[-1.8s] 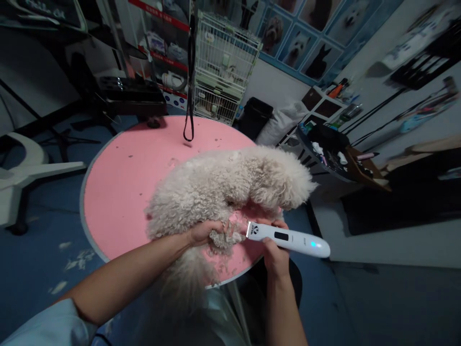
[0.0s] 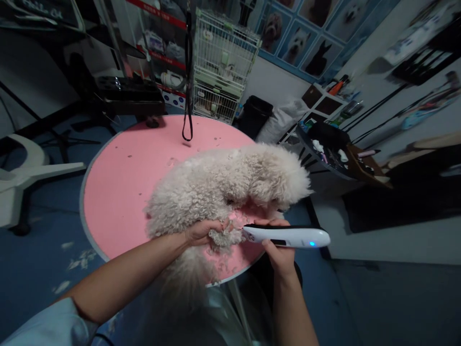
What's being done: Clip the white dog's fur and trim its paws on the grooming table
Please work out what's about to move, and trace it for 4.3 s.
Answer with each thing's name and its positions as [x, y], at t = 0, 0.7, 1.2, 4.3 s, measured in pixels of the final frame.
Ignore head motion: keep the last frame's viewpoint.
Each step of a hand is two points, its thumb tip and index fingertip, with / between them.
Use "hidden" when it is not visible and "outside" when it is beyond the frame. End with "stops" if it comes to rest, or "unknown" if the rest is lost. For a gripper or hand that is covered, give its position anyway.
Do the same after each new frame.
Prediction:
white and black electric pet clipper: [286, 236] [274, 247] [270, 238] [260, 272]
fluffy white dog: [218, 185] [213, 188] [211, 190] [205, 194]
left hand: [223, 232]/[222, 229] [230, 209]/[233, 216] [233, 229]/[234, 226] [202, 244]/[208, 238]
right hand: [263, 240]/[270, 227] [273, 243]/[266, 236] [265, 237]/[261, 234] [242, 270]/[247, 256]

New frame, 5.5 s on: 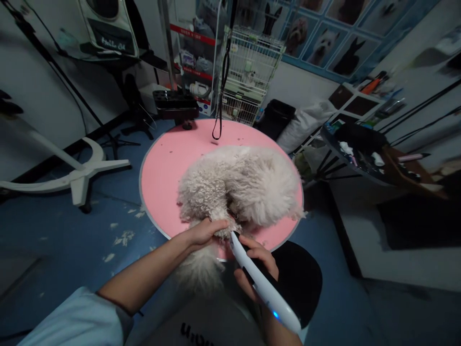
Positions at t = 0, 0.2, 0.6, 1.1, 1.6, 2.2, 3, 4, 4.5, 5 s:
white and black electric pet clipper: [261, 281] [244, 261] [218, 234] [247, 276] [277, 271] [297, 290] [295, 293] [287, 284] [290, 290] [287, 286]
fluffy white dog: [229, 185] [229, 185] [227, 183] [236, 195] [240, 188] [250, 182] stops
left hand: [230, 224]/[232, 227] [225, 211]/[227, 224] [216, 213]/[208, 228] [240, 246]/[239, 262] [242, 192]/[240, 212] [269, 188]/[268, 207] [270, 188]/[267, 206] [266, 184]/[268, 203] stops
right hand: [239, 271]/[248, 255] [230, 263]/[228, 245] [223, 242]/[214, 227] [231, 295]/[230, 274] [283, 274]/[268, 261] [269, 264]/[290, 255] [272, 286]/[284, 266] [264, 265]/[288, 257] [266, 265]/[285, 260] [267, 263]/[279, 259]

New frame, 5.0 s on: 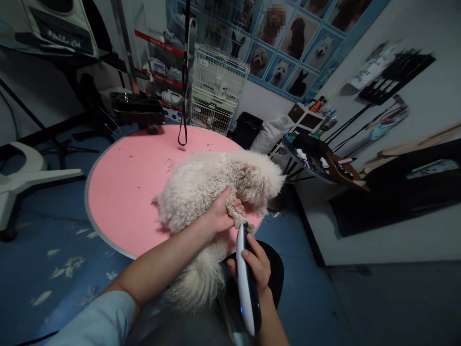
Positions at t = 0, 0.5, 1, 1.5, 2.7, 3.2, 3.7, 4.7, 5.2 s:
white and black electric pet clipper: [247, 279] [270, 288] [280, 253] [250, 280] [245, 267] [261, 263] [271, 267] [247, 279] [256, 286]
fluffy white dog: [215, 184] [214, 184] [213, 184] [213, 183] [224, 182] [227, 183] [225, 182] [220, 183] [219, 183]
right hand: [230, 260]/[240, 253] [249, 265]/[263, 254] [269, 263]/[269, 238] [234, 269]/[253, 257] [228, 260]/[249, 254] [244, 253]/[261, 242] [255, 259]/[265, 247] [245, 265]/[239, 254] [237, 273]/[242, 260]

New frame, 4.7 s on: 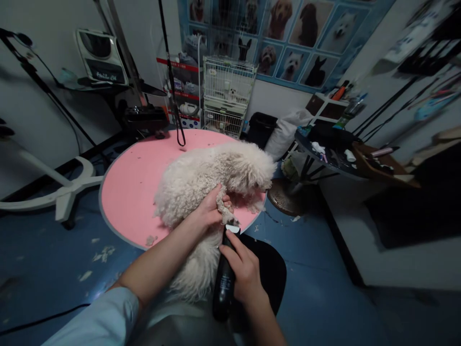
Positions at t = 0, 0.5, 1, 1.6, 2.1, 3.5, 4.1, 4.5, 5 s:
white and black electric pet clipper: [226, 272] [233, 280] [235, 272] [245, 269] [253, 261] [268, 276] [300, 275] [287, 276] [281, 270]
left hand: [221, 184]/[221, 195] [221, 187]/[222, 198] [221, 189]/[221, 200] [222, 191]/[222, 203] [225, 188]/[229, 200] [227, 198]/[229, 212] [228, 186]/[232, 196] stops
right hand: [227, 257]/[221, 246] [217, 265]/[220, 251] [226, 254]/[227, 247] [231, 251]/[236, 243] [241, 243]/[251, 237] [244, 265]/[246, 250] [277, 257]/[289, 252] [265, 260]/[278, 249] [260, 260]/[275, 247]

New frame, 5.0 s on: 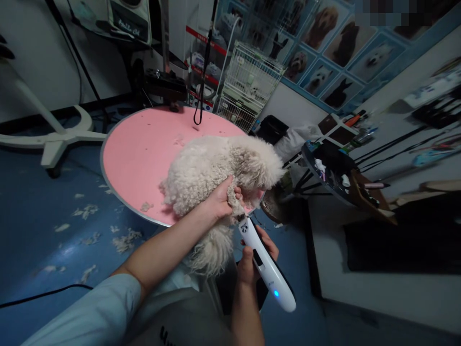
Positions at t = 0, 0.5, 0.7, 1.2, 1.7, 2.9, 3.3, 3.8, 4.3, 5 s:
white and black electric pet clipper: [266, 263] [261, 272] [233, 257] [231, 262] [231, 250] hidden [265, 260] [262, 241] [265, 248] [262, 271]
left hand: [232, 176]/[235, 187] [233, 174]/[236, 185] [232, 172]/[236, 184] [231, 172]/[235, 183] [231, 172]/[235, 184] [232, 174]/[234, 184] [223, 189]/[224, 197] [206, 202]/[204, 219] [207, 199]/[209, 211] [208, 195]/[206, 208]
right hand: [249, 250]/[264, 242] [242, 251]/[259, 244] [228, 242]/[237, 247] [227, 245]/[238, 248] [228, 236]/[238, 234] unknown

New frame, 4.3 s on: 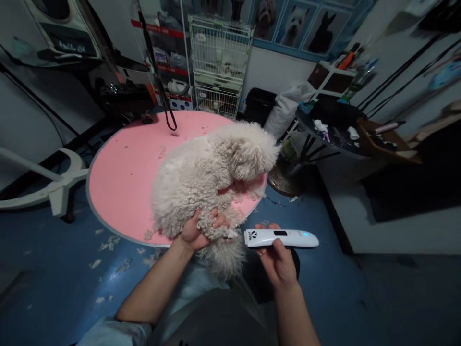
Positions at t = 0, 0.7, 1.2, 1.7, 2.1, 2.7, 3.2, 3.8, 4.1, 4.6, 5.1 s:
white and black electric pet clipper: [281, 238] [282, 268] [266, 254] [268, 213] [258, 207] [260, 213] [271, 250] [262, 212] [269, 236] [279, 227] [269, 232]
left hand: [204, 210]/[212, 219] [204, 205]/[208, 218] [204, 200]/[208, 217] [205, 203]/[210, 222] [205, 210]/[213, 224] [202, 210]/[213, 225] [202, 213]/[213, 227] [204, 213]/[213, 228] [205, 212]/[213, 228] [202, 212]/[209, 227] [200, 212]/[207, 227]
right hand: [275, 236]/[270, 227] [252, 267]/[264, 250] [258, 258]/[260, 239] [260, 212]/[259, 214] [251, 204]/[254, 214] [253, 210]/[254, 220] [246, 249]/[262, 234] [248, 213]/[247, 216] [245, 233]/[254, 223] [263, 233]/[268, 217] [249, 244]/[253, 226]

